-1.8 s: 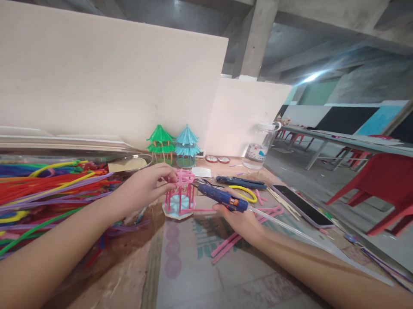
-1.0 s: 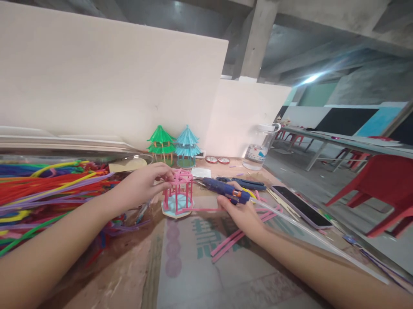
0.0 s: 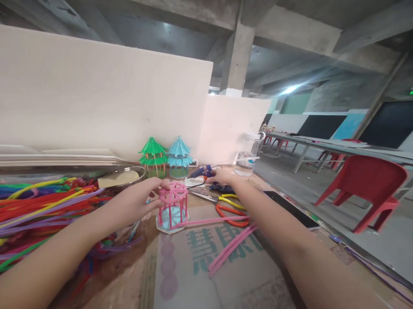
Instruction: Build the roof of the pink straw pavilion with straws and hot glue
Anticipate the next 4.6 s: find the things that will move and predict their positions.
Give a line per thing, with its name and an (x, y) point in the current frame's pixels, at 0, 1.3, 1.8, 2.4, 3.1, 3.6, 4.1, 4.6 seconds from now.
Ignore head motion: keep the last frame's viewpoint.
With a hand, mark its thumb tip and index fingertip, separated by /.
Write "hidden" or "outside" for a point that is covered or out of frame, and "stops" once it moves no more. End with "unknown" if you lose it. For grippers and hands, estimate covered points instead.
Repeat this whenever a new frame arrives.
pink straw pavilion frame: (173, 207) (178, 207) (180, 208) (181, 207) (183, 207) stops
long pink straw: (218, 221) (214, 207) (212, 201) (214, 199) (211, 195) (200, 193) (197, 193) (196, 195)
left hand: (166, 198)/(169, 190) (173, 199)/(175, 200) (177, 200)/(174, 204) (182, 206)/(178, 205) (181, 204)/(177, 206) (181, 204)/(176, 207) (181, 206)/(181, 196) (181, 203)/(180, 199)

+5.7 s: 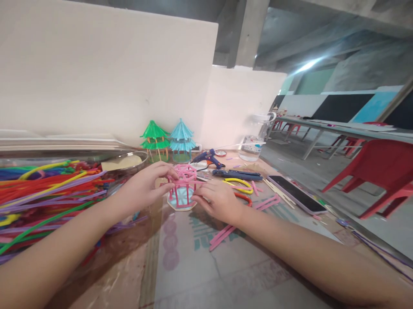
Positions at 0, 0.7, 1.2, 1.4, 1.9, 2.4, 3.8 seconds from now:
long pink straw: (199, 179) (213, 171) (213, 169) (213, 169) (212, 170) (214, 175) (221, 190)
left hand: (177, 183)/(177, 183) (177, 183)/(177, 183) (176, 183)/(177, 184) (172, 181)/(178, 183) (175, 182)/(177, 184) (179, 184)/(182, 174) (179, 183)/(176, 186)
right hand: (191, 196)/(192, 200) (198, 175)/(198, 177) (194, 176)/(197, 180) (194, 176)/(197, 180) (195, 177)/(197, 180) (193, 182)/(191, 184) (188, 195)/(184, 188)

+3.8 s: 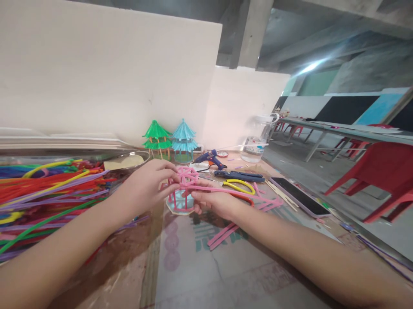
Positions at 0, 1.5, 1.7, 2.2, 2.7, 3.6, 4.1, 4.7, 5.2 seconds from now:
long pink straw: (223, 191) (221, 184) (220, 181) (219, 174) (221, 175) (219, 174) (217, 176) (223, 191) (224, 193)
left hand: (181, 183)/(177, 185) (176, 187)/(174, 186) (175, 186)/(175, 187) (176, 186)/(175, 186) (172, 185)/(176, 184) (171, 184)/(174, 186) (175, 185)/(175, 185) (181, 185)/(182, 176) (188, 188)/(187, 187)
right hand: (190, 195)/(185, 188) (193, 184)/(193, 186) (196, 181)/(194, 186) (197, 179)/(193, 191) (194, 181)/(193, 194) (195, 180)/(194, 193) (197, 181)/(195, 191) (190, 191)/(185, 190) (190, 196)/(182, 189)

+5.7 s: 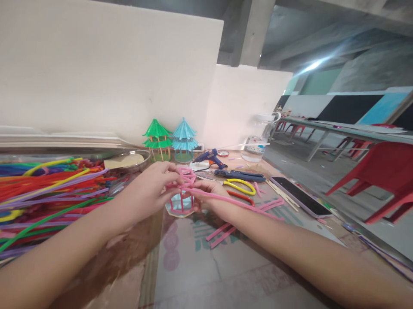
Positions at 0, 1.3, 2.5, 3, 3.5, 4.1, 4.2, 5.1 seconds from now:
blue hot glue gun: (210, 155) (210, 155) (210, 155) (210, 155) (210, 155) (210, 155) (209, 154) (226, 166)
long pink straw: (223, 198) (222, 189) (222, 192) (225, 196) (222, 198) (229, 215) (222, 209) (218, 204)
left hand: (182, 187)/(185, 188) (182, 185)/(183, 169) (175, 187)/(178, 170) (178, 180)/(180, 179) (175, 180)/(177, 184) (175, 178)/(174, 181) stops
right hand: (186, 191)/(185, 189) (193, 185)/(196, 180) (190, 192)/(191, 179) (188, 196)/(189, 177) (195, 229)/(193, 228) (224, 168)/(221, 164) (220, 167)/(220, 158) (217, 173)/(214, 173)

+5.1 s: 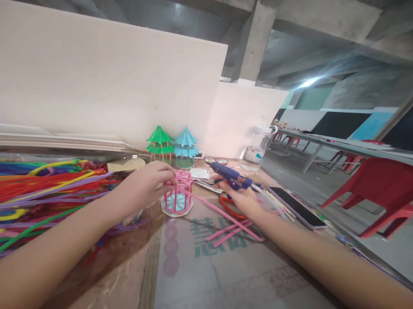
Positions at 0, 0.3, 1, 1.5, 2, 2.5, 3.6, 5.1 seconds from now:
blue hot glue gun: (228, 174) (221, 199) (216, 201) stops
right hand: (218, 180)/(215, 181) (211, 205)/(215, 206) (210, 209)/(216, 208) (209, 209)/(213, 207) (207, 209)/(213, 208) (208, 208)/(213, 208) (209, 208)/(213, 207) (208, 207)/(217, 208)

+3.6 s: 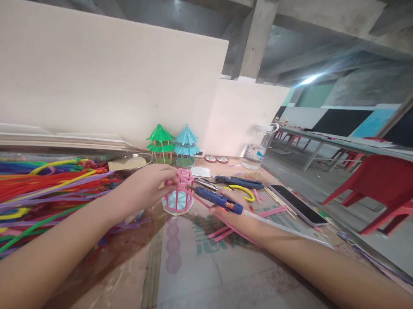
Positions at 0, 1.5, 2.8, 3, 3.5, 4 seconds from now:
blue hot glue gun: (217, 198) (218, 197) (206, 156) (204, 158) (207, 163) (211, 162)
long pink straw: (219, 215) (219, 215) (218, 207) stops
right hand: (210, 206)/(215, 205) (210, 205)/(219, 206) (203, 161)/(205, 161) (203, 163)/(204, 162) (210, 171)/(212, 167) (202, 186)/(208, 187)

